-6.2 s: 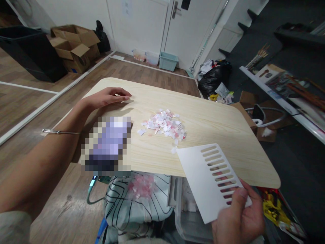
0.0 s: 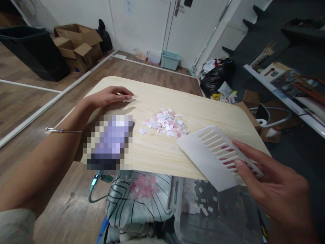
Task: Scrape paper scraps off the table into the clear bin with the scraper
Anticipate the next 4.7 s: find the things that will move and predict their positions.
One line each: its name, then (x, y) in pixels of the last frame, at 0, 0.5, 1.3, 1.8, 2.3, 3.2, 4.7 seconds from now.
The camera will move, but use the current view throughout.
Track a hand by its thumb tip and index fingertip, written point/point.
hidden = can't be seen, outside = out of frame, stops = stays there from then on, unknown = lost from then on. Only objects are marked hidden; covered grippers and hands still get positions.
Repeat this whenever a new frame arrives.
white slotted plastic scraper: (216, 156) (196, 171) (214, 155) (223, 166) (216, 167) (228, 163) hidden
white paper scrap: (179, 141) (179, 141) (179, 141) (184, 151) (186, 156) hidden hidden
right hand: (233, 157)/(227, 143) (211, 165)/(200, 151) (236, 164)/(221, 156) (249, 176)/(233, 171) (251, 169)/(234, 173) (260, 168)/(246, 166) unknown

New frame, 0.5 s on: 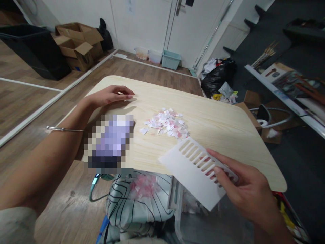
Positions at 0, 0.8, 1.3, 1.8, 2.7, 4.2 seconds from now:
white slotted plastic scraper: (197, 171) (215, 156) (223, 166) (216, 167) (229, 163) hidden
white paper scrap: (180, 141) (180, 141) (185, 151) (186, 156) hidden hidden
right hand: (212, 165)/(201, 151) (237, 164)/(222, 157) (250, 176)/(234, 171) (252, 170)/(234, 173) (261, 168)/(247, 167) unknown

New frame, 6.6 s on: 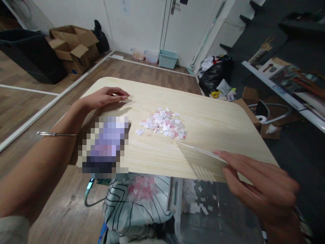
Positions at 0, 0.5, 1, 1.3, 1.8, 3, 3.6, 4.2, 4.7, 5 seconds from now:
white slotted plastic scraper: (204, 153) (181, 182) (195, 183) (211, 155) (218, 157) (217, 162) (205, 158) (193, 154) (192, 143) (180, 154)
right hand: (229, 157)/(210, 155) (207, 193)/(184, 194) (232, 194)/(203, 193) (237, 158)/(219, 162) (246, 159)/(223, 150) (245, 163)/(223, 167) (230, 166)/(210, 164) (216, 155)/(194, 155) (207, 134)/(196, 126) (196, 142)/(181, 134)

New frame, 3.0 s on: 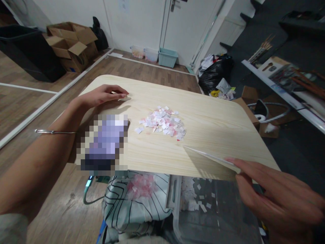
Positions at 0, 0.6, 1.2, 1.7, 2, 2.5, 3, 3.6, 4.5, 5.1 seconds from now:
white slotted plastic scraper: (215, 159) (204, 156) (191, 152) (191, 141) (179, 152) (183, 160) (216, 146) (218, 152) (204, 145) (210, 162)
white paper scrap with red mark: (179, 138) (179, 138) (179, 138) (179, 138) (179, 138) (179, 138) (179, 138) (178, 147) (186, 156) hidden
right hand: (243, 160)/(222, 165) (229, 163)/(209, 162) (215, 153)/(193, 153) (206, 132)/(195, 124) (195, 140)/(180, 132) (206, 152)/(185, 148) (237, 143)/(219, 136) (245, 149)/(223, 148) (220, 137)/(206, 134) (232, 148)/(214, 152)

